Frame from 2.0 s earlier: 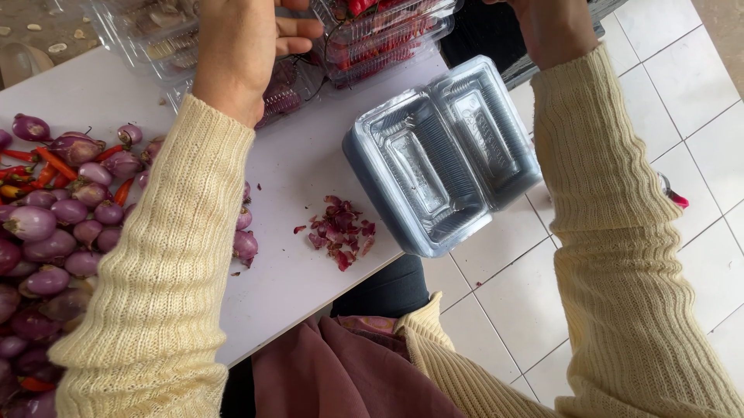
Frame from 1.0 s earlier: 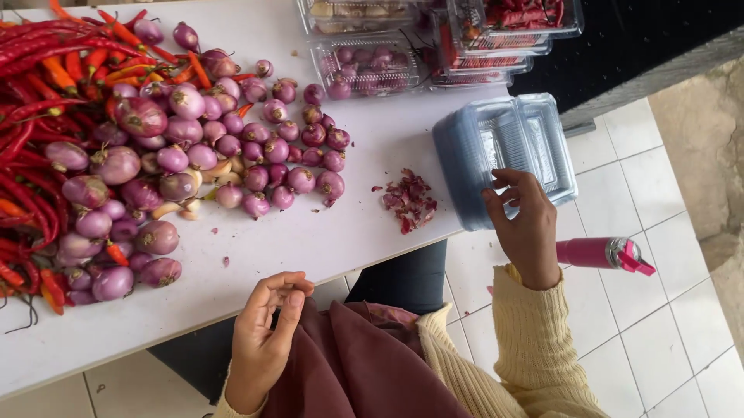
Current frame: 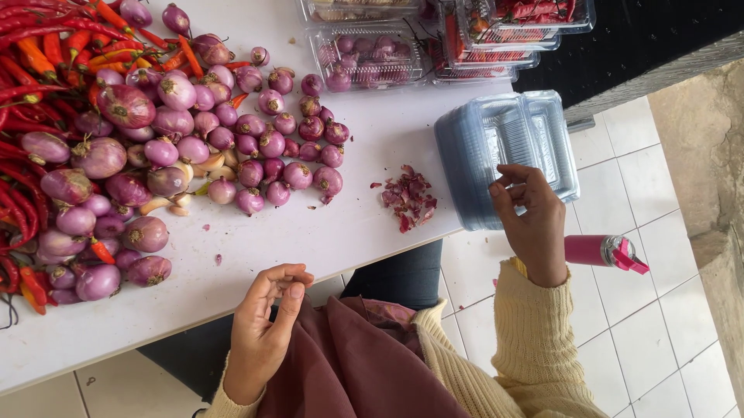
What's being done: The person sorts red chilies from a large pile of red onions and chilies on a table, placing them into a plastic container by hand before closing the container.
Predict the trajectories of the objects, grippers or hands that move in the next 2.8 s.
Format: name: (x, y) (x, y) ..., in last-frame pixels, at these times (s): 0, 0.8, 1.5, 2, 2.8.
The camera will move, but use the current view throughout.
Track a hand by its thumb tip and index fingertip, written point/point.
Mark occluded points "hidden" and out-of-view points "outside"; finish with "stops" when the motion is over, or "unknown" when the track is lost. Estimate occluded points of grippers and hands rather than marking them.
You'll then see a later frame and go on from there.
left hand: (298, 288)/(303, 272) (303, 282)/(309, 268) (305, 282)/(310, 268) (305, 285)/(310, 269) (366, 276)/(371, 261)
right hand: (496, 187)/(501, 171) (497, 185)/(501, 170) (505, 183)/(504, 169) (519, 180)/(526, 158) (545, 193)/(546, 176)

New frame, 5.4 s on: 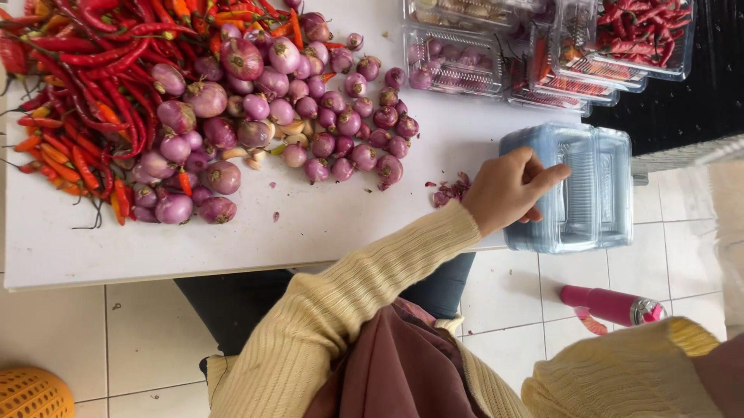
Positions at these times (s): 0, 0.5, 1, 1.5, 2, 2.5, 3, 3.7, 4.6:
clear plastic clamshell container: hidden (392, 152) (349, 182) stops
left hand: (562, 172)/(542, 185) (268, 212)/(302, 210) (295, 227)/(292, 227) (292, 227)/(290, 227) (165, 120)/(161, 125) (152, 35)/(136, 16) unknown

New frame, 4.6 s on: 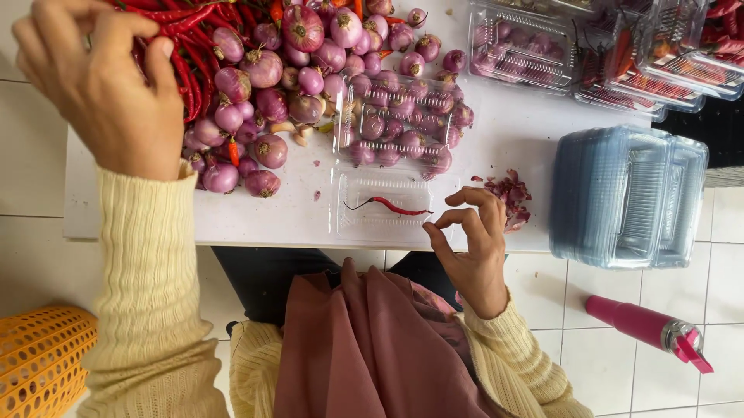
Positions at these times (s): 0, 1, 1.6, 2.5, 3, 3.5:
short red chili: hidden (188, 18) (418, 210) (398, 211) stops
left hand: (171, 40)/(147, 39) (203, 35)/(166, 26) (404, 207)/(405, 204) (278, 126)/(267, 127) (96, 0)/outside (121, 18)/(109, 0)
right hand: (430, 220)/(442, 224) (450, 214)/(452, 213) (449, 212)/(452, 207) (440, 208)/(437, 198) (452, 212)/(447, 204) (454, 212)/(449, 204)

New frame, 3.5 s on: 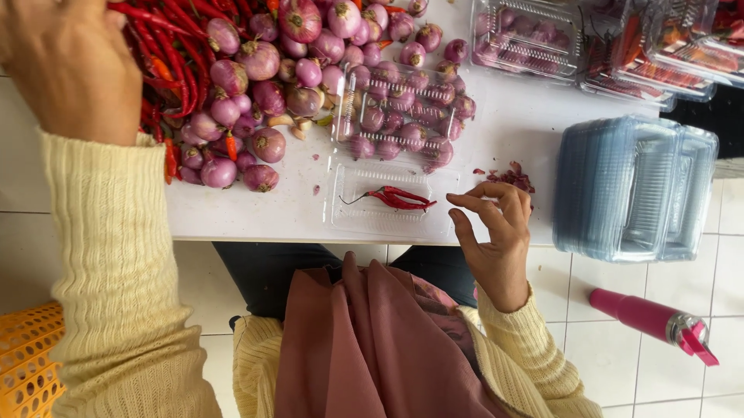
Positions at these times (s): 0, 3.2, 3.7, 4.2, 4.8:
slender curved red chili: (137, 14) (400, 180) stops

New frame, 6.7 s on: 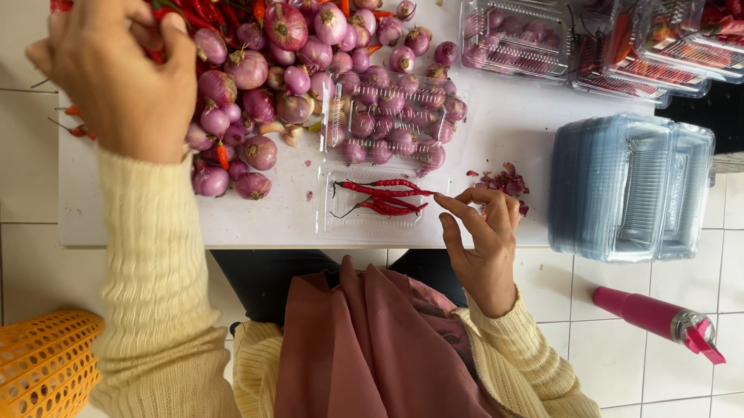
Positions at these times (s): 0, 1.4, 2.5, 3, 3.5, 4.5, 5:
large straight red chili: (136, 10) (136, 10) (142, 5) outside (154, 72) (380, 196) (378, 195)
left hand: (168, 21)/(151, 28) (367, 189)/(365, 191) (80, 2)/outside (27, 5)/outside (111, 116)/(113, 99) (347, 196)/(341, 195) (150, 10)/(142, 5)
right hand: (448, 211)/(439, 196) (402, 197)/(402, 194) (450, 201)/(445, 195) (450, 202)/(446, 195) (450, 201)/(445, 194) (413, 205)/(409, 197) (434, 205)/(431, 199)

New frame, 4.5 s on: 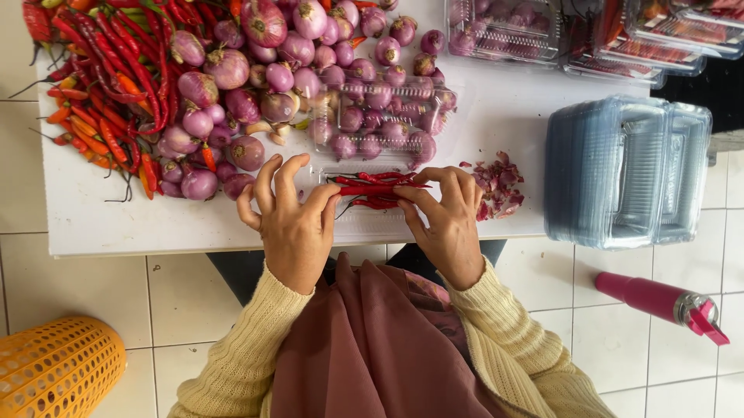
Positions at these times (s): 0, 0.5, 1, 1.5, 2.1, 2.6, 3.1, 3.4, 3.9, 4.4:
curled red chili: hidden hidden hidden (256, 92) (386, 204) (415, 211) (397, 211) stops
long red chili: hidden hidden hidden hidden hidden hidden hidden hidden (161, 110) (98, 68)
left hand: (336, 192)/(330, 192) (120, 11)/(111, 5) unknown
right hand: (404, 198)/(399, 190) (424, 197)/(421, 191) (430, 198)/(427, 192) (427, 199)/(425, 191) (423, 198)/(417, 187) (447, 195)/(437, 189) (432, 208)/(430, 202) (438, 202)/(433, 197) (441, 201)/(437, 196) (444, 199)/(440, 194)

